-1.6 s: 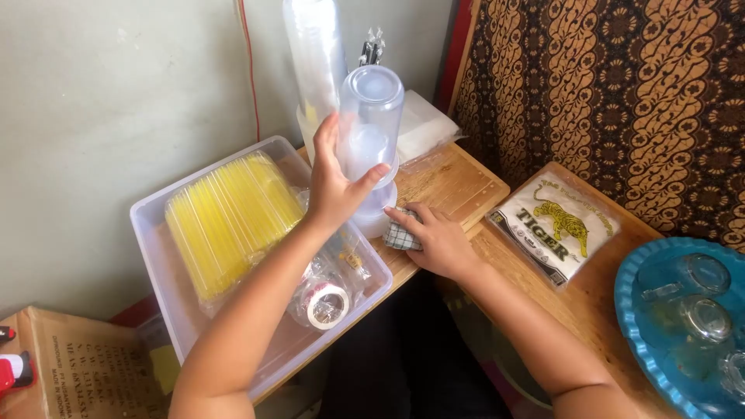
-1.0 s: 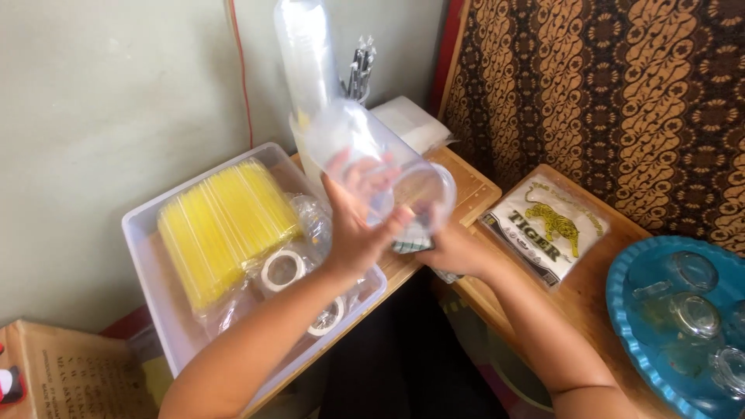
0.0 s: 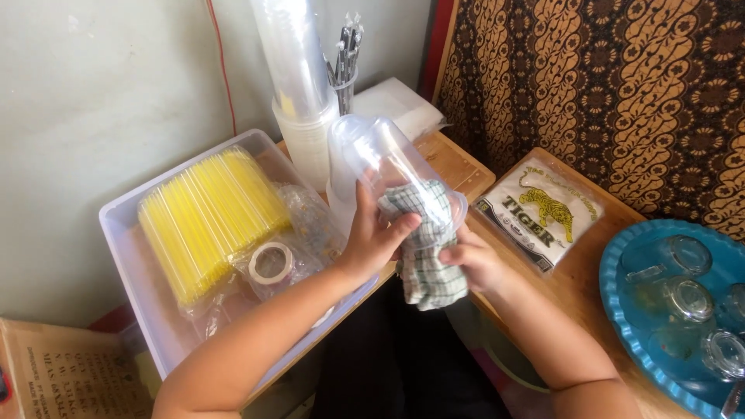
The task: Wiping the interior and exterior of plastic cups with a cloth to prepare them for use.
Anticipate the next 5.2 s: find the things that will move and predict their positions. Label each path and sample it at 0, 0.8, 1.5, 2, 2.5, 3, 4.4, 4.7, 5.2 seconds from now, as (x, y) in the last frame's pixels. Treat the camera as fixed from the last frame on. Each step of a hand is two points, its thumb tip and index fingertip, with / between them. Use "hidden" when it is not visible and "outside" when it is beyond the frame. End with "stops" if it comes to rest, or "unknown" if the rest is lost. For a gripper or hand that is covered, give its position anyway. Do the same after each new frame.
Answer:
clear plastic cup: (407, 177) (422, 192) (421, 188) (426, 199) (415, 190) (431, 174) (420, 186) (408, 187) (407, 190)
checkered cloth: (427, 247) (431, 248) (433, 248) (410, 214) (411, 232) (438, 224) (416, 230) (403, 211) (421, 244)
left hand: (430, 219)/(384, 165) (435, 247)/(415, 178) (445, 252)/(408, 173) (456, 249)/(409, 187) (441, 242)/(404, 182) (421, 231)/(400, 176) (429, 242)/(375, 183) (437, 239)/(371, 181) (426, 241)/(363, 183)
right hand: (436, 258)/(413, 204) (441, 263)/(409, 219) (434, 247)/(428, 196) (395, 264)/(418, 192) (388, 263)/(387, 206) (435, 242)/(426, 197) (405, 260)/(415, 187) (397, 252)/(406, 197) (417, 265)/(415, 189)

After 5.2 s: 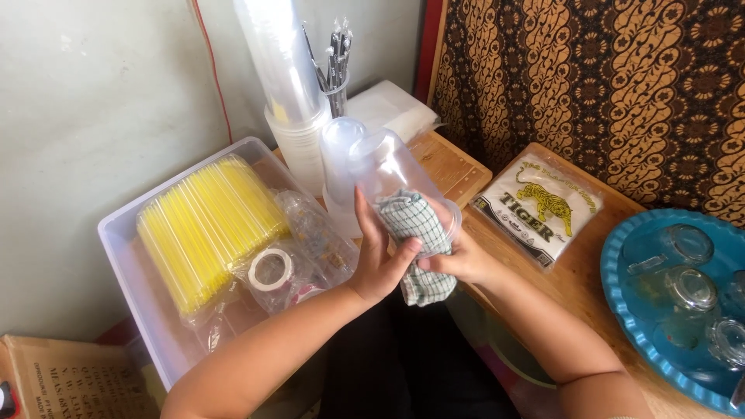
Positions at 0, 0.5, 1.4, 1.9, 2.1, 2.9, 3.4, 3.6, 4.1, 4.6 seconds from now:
clear plastic cup: (402, 192) (398, 206) (396, 208) (399, 196) (398, 198) (410, 190) (406, 197) (405, 197) (381, 204) (379, 148)
checkered cloth: (418, 246) (403, 241) (400, 237) (401, 232) (403, 233) (412, 234) (399, 229) (398, 227) (403, 262) (447, 258)
left hand: (422, 243)/(357, 187) (438, 256)/(378, 184) (435, 256)/(384, 188) (420, 239)/(379, 185) (419, 239)/(376, 184) (421, 253)/(371, 189) (421, 257)/(371, 195) (422, 260)/(367, 196) (410, 261)/(342, 195) (407, 213)/(333, 143)
right hand: (415, 267)/(410, 191) (399, 282)/(390, 213) (395, 279)/(383, 215) (401, 265)/(389, 197) (405, 267)/(391, 197) (397, 265)/(392, 199) (389, 268)/(392, 199) (387, 263)/(393, 197) (402, 285)/(386, 230) (478, 272)/(418, 242)

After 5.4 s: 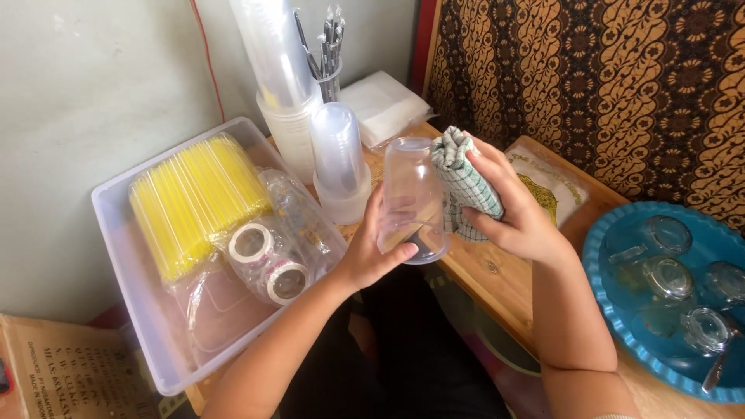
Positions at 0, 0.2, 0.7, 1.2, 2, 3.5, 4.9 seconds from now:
clear plastic cup: (413, 200) (411, 190) (418, 211) (412, 208) (409, 232) (409, 241) (405, 224)
checkered cloth: (466, 180) (449, 177) (442, 167) (424, 180) (424, 191) (430, 214) (418, 204)
left hand: (417, 250)/(383, 177) (418, 235)/(381, 171) (416, 246)/(400, 191) (404, 235)/(402, 191) (422, 248)/(402, 197) (432, 267)/(416, 208) (440, 251)/(402, 187)
right hand: (467, 209)/(466, 150) (456, 210)/(439, 161) (432, 191)/(432, 159) (426, 203)/(417, 176) (416, 196)/(410, 161) (426, 235)/(407, 202) (410, 210)/(402, 179)

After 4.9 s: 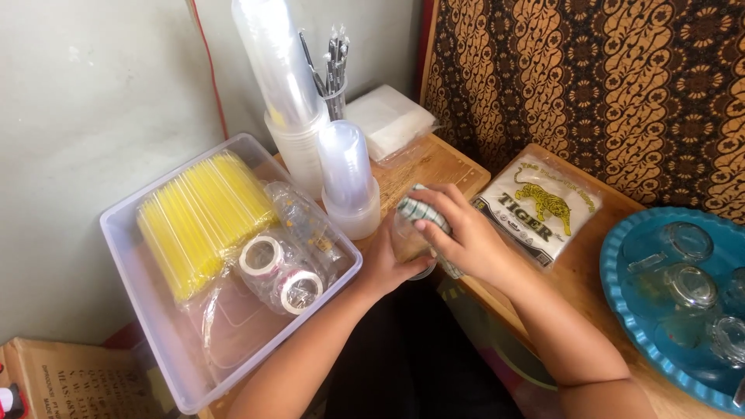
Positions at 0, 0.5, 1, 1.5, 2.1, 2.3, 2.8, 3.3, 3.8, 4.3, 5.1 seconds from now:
checkered cloth: (426, 219) (412, 219) (415, 213) (432, 214) (428, 214) (424, 211) (456, 201) (435, 206) (445, 206) (433, 216) (433, 210)
left hand: (449, 265)/(409, 201) (433, 259)/(391, 216) (444, 251)/(401, 212) (430, 258)/(398, 211) (429, 264)/(401, 212) (431, 262)/(402, 213) (425, 263)/(395, 210) (419, 249)/(406, 199) (405, 235)/(405, 210) (423, 250)/(404, 204) (408, 246)/(407, 207)
right hand: (418, 225)/(409, 194) (405, 238)/(395, 207) (411, 226)/(405, 193) (435, 198)/(426, 173) (433, 208)/(425, 181) (421, 196)/(412, 180) (455, 163)/(439, 156) (428, 200)/(423, 174) (446, 197)/(442, 171) (429, 191)/(416, 180) (430, 203)/(422, 167)

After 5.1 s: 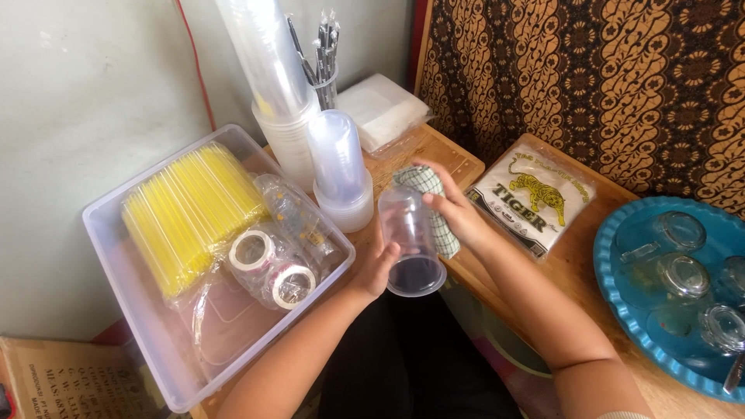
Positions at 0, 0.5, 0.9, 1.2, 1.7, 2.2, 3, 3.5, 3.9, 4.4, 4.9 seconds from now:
clear plastic cup: (409, 241) (417, 253) (421, 249) (414, 253) (413, 248) (413, 239) (427, 174) (427, 136) stops
checkered cloth: (427, 204) (440, 213) (447, 221) (424, 216) (431, 212) (428, 210) (466, 137) (442, 101) (436, 92) (330, 122) (328, 120)
left hand: (402, 241)/(401, 201) (441, 272)/(417, 212) (440, 276)/(414, 215) (436, 274)/(414, 215) (430, 269)/(407, 213) (430, 266)/(400, 205) (434, 264)/(392, 203) (424, 252)/(391, 205) (425, 252)/(393, 207) (417, 242)/(381, 202) (412, 235)/(380, 205)
right hand: (424, 197)/(416, 159) (435, 232)/(410, 198) (432, 205)/(412, 189) (419, 240)/(398, 210) (423, 208)/(408, 184) (419, 208)/(404, 187) (442, 163)/(461, 114) (422, 117)/(440, 77) (435, 93)/(440, 62) (315, 138)/(314, 102) (315, 163)/(320, 100)

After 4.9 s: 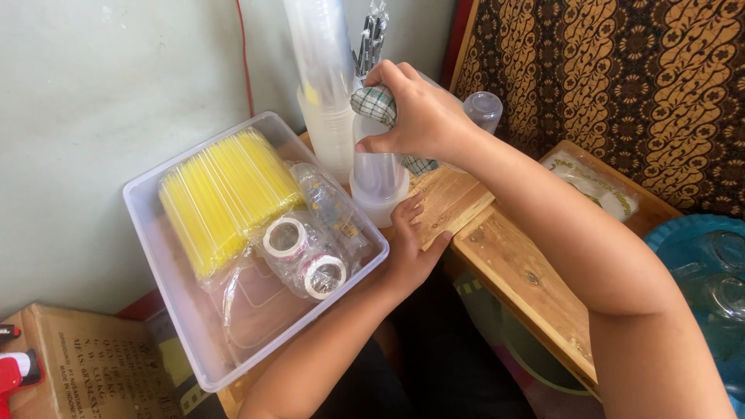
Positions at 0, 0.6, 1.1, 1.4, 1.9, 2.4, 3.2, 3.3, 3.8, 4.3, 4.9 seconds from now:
checkered cloth: (378, 109) (376, 110) (381, 104) (385, 89) (520, 78) (488, 201) (466, 241) (466, 241) (487, 211) (481, 223) (488, 211)
clear plastic cup: (378, 155) (378, 154) (378, 150) (382, 137) (427, 96) (467, 253) (445, 219) (447, 219) (455, 229) (451, 225) (459, 234)
left hand: (449, 234)/(416, 201) (443, 231)/(415, 206) (439, 227)/(412, 208) (440, 228)/(413, 206) (436, 225)/(430, 211) (451, 275)/(470, 241) (429, 227)/(428, 196) (439, 234)/(435, 195) (457, 249)/(440, 198) (452, 241)/(435, 198) (457, 243)/(447, 196)
right hand: (361, 153)/(372, 89) (361, 152)/(368, 89) (364, 144)/(369, 81) (366, 129)/(372, 62) (476, 59)/outside (472, 215)/(471, 179) (475, 281)/(460, 247) (477, 281)/(459, 246) (499, 225)/(486, 202) (500, 217)/(488, 193) (504, 229)/(492, 197)

